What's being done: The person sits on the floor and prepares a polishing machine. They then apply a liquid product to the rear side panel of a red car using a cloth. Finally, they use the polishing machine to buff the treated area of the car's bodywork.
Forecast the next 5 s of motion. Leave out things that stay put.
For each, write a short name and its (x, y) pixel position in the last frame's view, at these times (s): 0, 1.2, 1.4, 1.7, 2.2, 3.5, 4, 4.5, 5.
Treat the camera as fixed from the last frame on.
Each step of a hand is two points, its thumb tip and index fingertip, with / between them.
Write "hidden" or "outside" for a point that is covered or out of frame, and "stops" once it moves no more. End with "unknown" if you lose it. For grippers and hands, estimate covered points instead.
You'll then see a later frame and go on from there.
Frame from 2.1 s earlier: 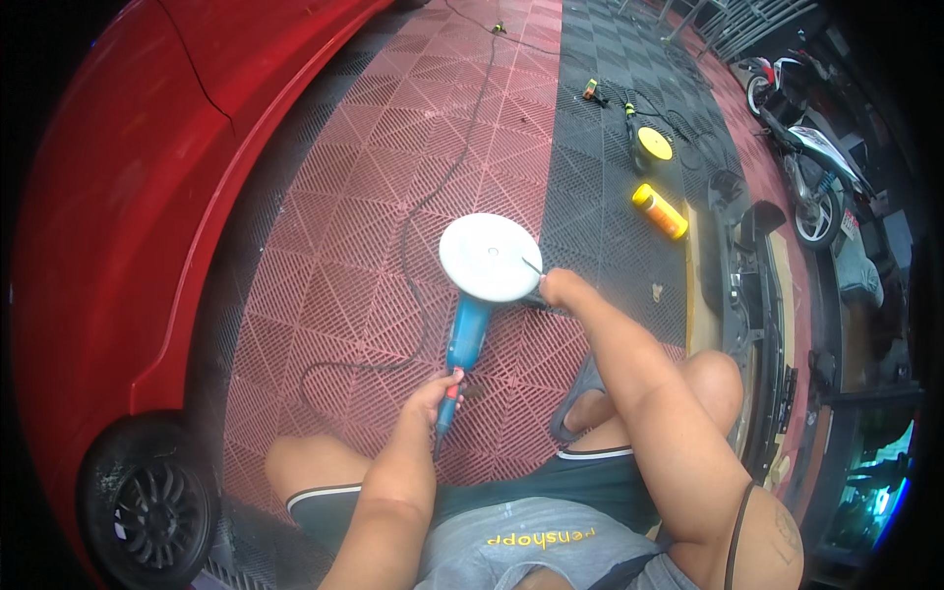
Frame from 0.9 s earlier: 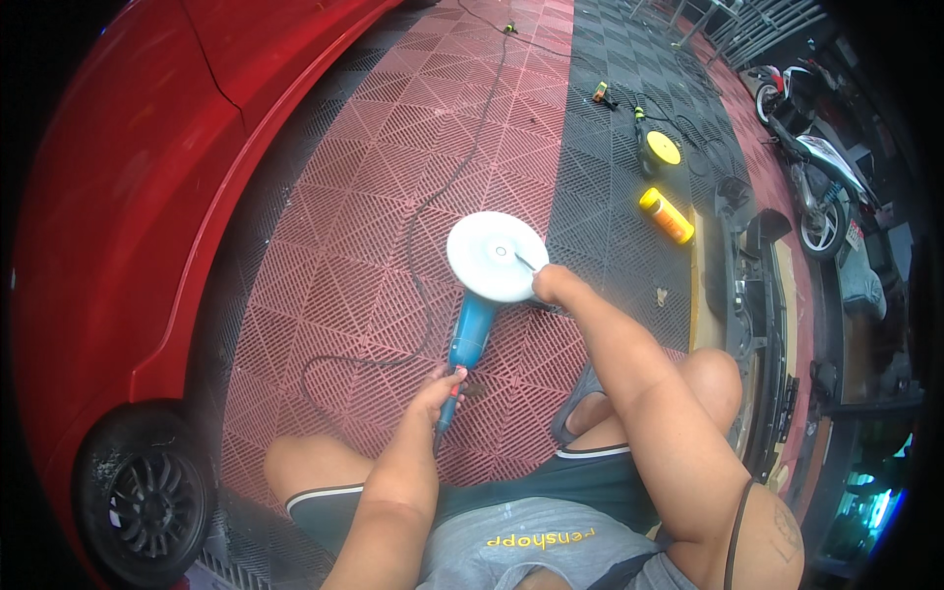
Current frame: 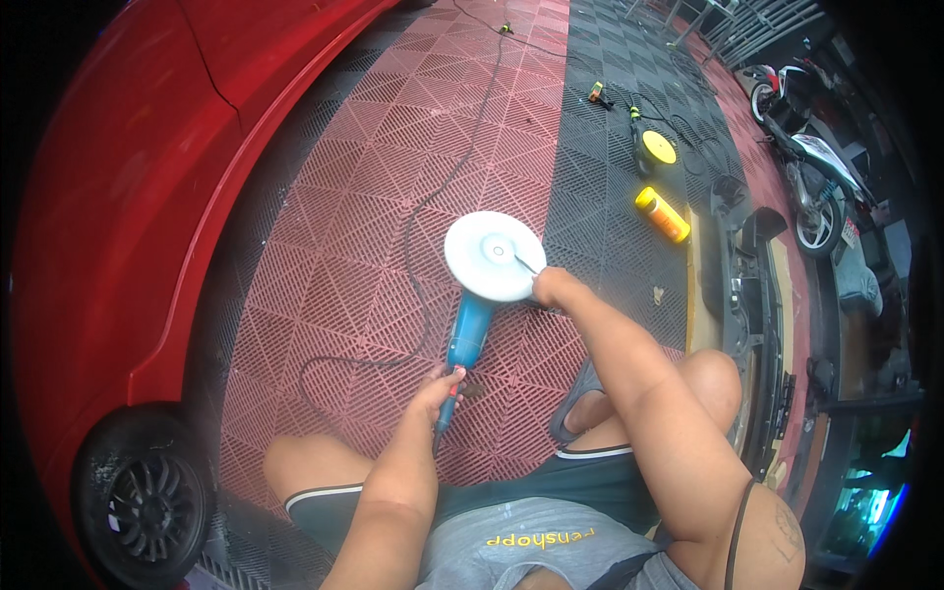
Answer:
thin metal screwdriver: (531, 270) (545, 281) (547, 284) (549, 287) (574, 297) (548, 281) (541, 272) stops
right hand: (537, 281)/(543, 287) (547, 289)/(560, 301) (547, 291)/(561, 303) (550, 293)/(563, 306) (578, 304)/(585, 305) (552, 290)/(561, 299) (550, 291)/(550, 290) (539, 283)/(543, 286) (538, 282)/(543, 288)

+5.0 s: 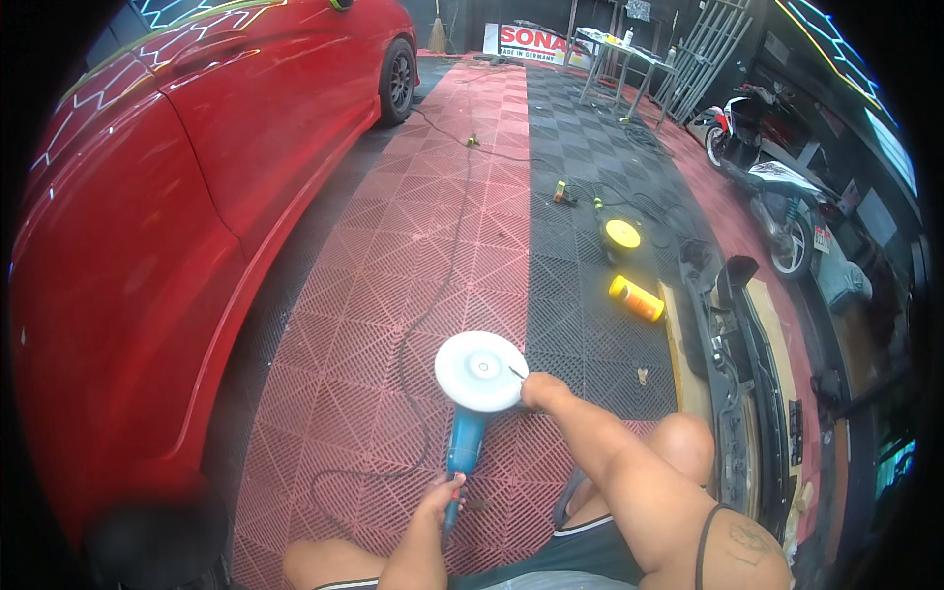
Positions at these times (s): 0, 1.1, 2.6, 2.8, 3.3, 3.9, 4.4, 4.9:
thin metal screwdriver: (521, 376) (509, 375) (514, 380) (516, 381) (526, 386) (530, 391) (533, 392) (525, 387)
right hand: (523, 388)/(529, 392) (524, 391)/(528, 392) (522, 393)/(530, 397) (530, 399)/(530, 397) (532, 400)/(537, 401) (537, 404)/(542, 406) (541, 406)/(545, 408) (529, 399)/(535, 402)

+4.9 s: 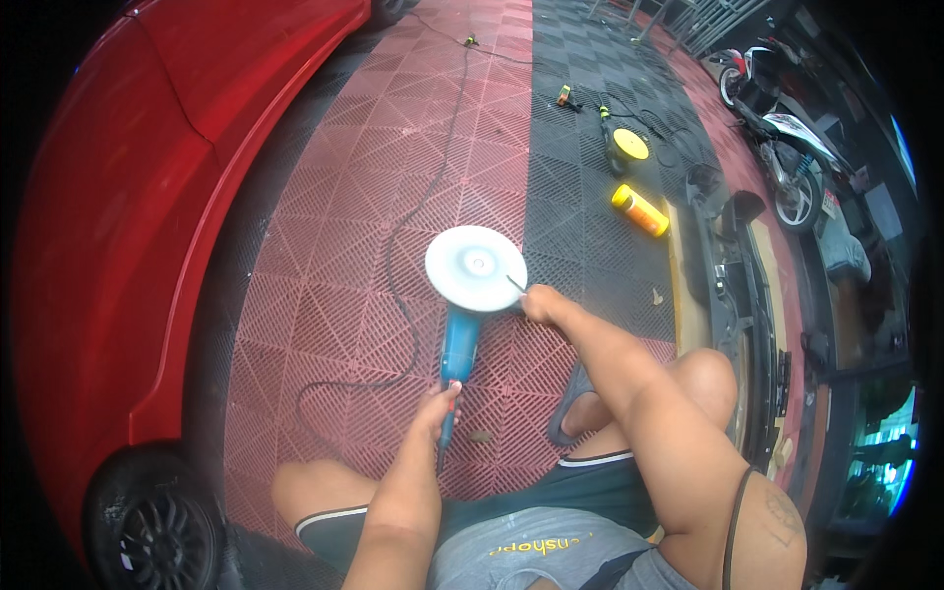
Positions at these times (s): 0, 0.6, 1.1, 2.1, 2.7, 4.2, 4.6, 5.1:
thin metal screwdriver: (521, 288) (522, 280) (505, 278) (531, 293) (689, 288) hidden hidden hidden
left hand: (458, 385)/(459, 385) (458, 385)/(458, 387) (459, 385)/(460, 387) (460, 384)/(460, 387) (447, 383)/(445, 386) (505, 381)/(498, 388) (547, 394)/(531, 388) unknown
right hand: (525, 301)/(531, 305) (514, 291)/(518, 297) (515, 293)/(519, 295) (539, 311)/(541, 314) (690, 308)/(695, 306) (497, 348)/(510, 352) (493, 355)/(487, 354) unknown

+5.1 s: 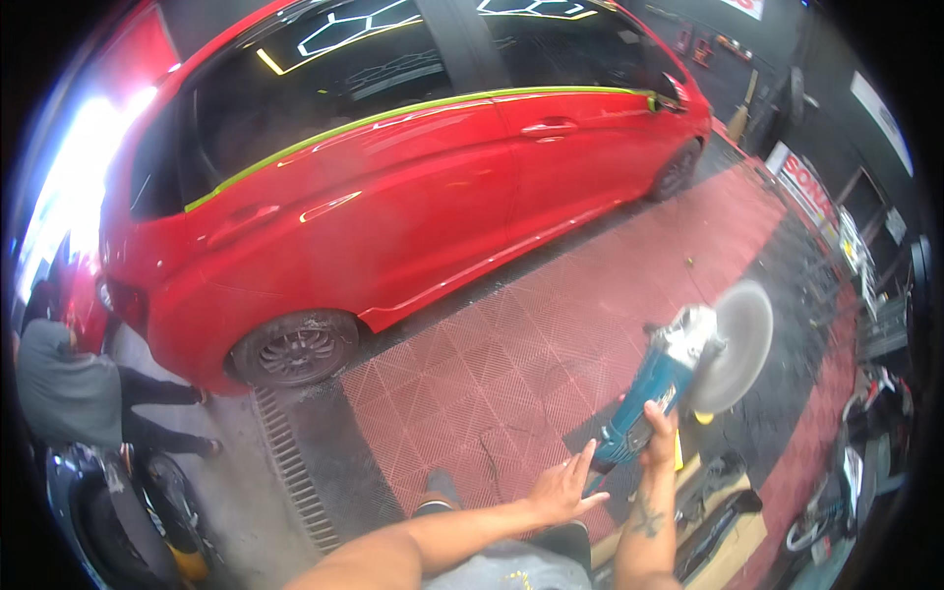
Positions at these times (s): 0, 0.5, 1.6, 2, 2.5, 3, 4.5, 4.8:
blue rotary polisher with white wool pad: (676, 361) (501, 427) (366, 347) (423, 312) (400, 320) (343, 334) (324, 355) (319, 358)
cream squeeze bottle of polish: hidden hidden outside outside outside (542, 186) (544, 130) (439, 141)
left hand: (598, 491)/(588, 445) (412, 435)/(402, 379) (404, 356)/(401, 357) (444, 278)/(442, 285) (431, 294)/(432, 305) (364, 358)/(364, 373) (336, 386)/(334, 401) (337, 386)/(332, 399)
right hand: (646, 406)/(645, 383) (535, 536)/(499, 467) (469, 29)/(473, 21) outside outside (533, 175)/(522, 184) (516, 129)/(510, 131) (433, 140)/(429, 145)

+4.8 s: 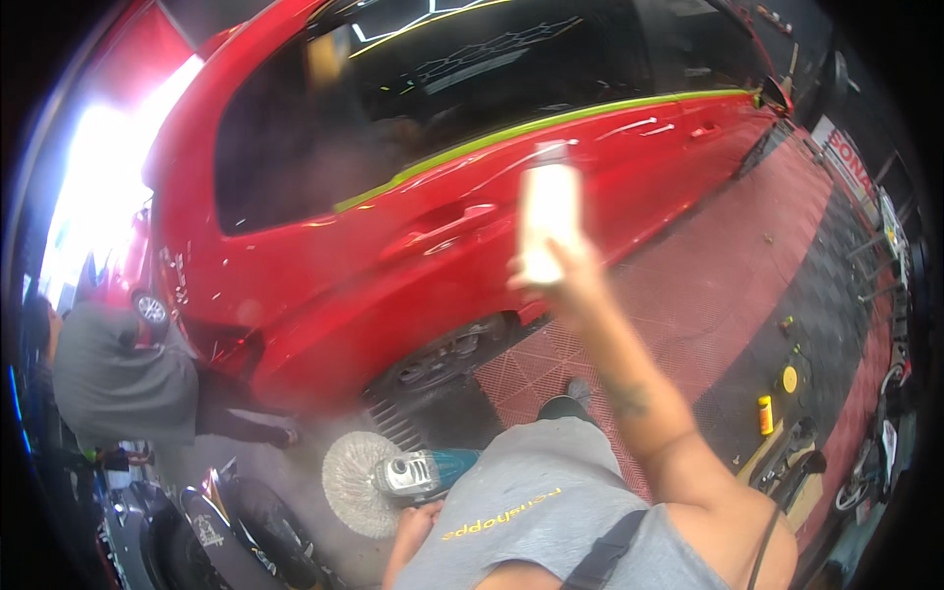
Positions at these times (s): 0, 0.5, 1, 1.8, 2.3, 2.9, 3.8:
blue rotary polisher with white wool pad: (413, 475) (412, 470) (399, 475) (386, 452) (455, 445) (495, 414) (474, 424)
cream squeeze bottle of polish: (550, 218) (408, 319) (742, 337) (588, 325) (662, 268) (642, 261) (758, 299)
left hand: (439, 505)/(437, 519) (440, 500)/(440, 511) (419, 498)/(421, 509) (400, 473)/(395, 484) (462, 456)/(460, 467) (508, 434)/(508, 444) (490, 441)/(491, 449)
right hand: (552, 232)/(539, 228) (408, 327)/(403, 321) (743, 319)/(731, 304) (597, 325)/(593, 327) (673, 277)/(667, 282) (665, 253)/(655, 254) (753, 296)/(747, 299)

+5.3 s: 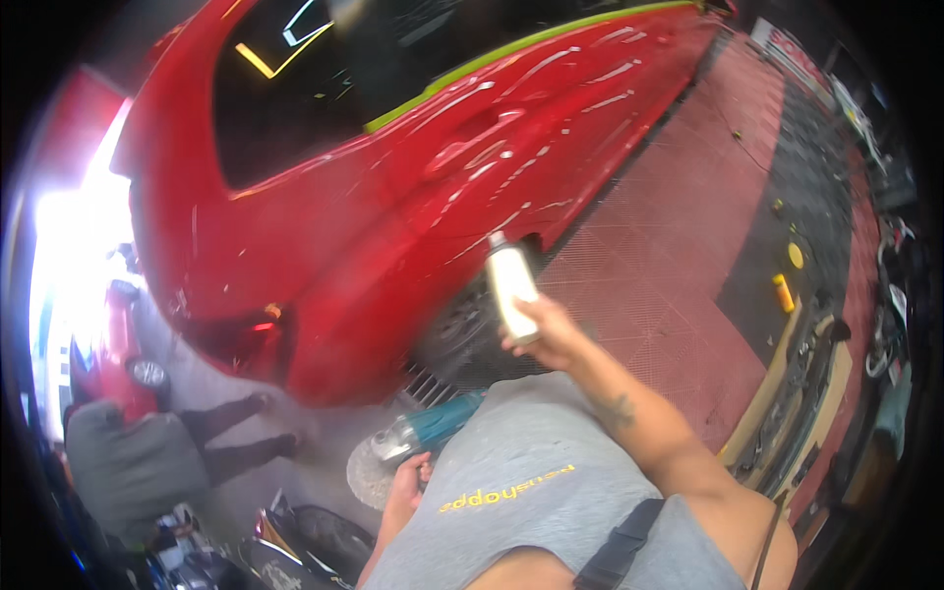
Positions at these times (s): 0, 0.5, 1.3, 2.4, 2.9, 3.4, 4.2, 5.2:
blue rotary polisher with white wool pad: (404, 438) (420, 444) (480, 489) (498, 499) (485, 492) (463, 473) (431, 440) hidden
cream squeeze bottle of polish: (513, 292) (461, 333) (384, 531) (385, 284) (283, 225) (259, 158) (236, 64) outside
left hand: (425, 456)/(417, 466) (445, 452)/(442, 462) (510, 488)/(512, 500) (530, 499)/(532, 506) (515, 485)/(517, 495) (480, 464)/(483, 476) (431, 409)/(431, 422) (438, 367)/(444, 378)
right hand: (517, 298)/(510, 302) (486, 356)/(491, 336) (386, 477)/(360, 484) (417, 304)/(399, 289) (310, 234)/(310, 202) (241, 186)/(274, 173) (228, 61)/(244, 68) outside

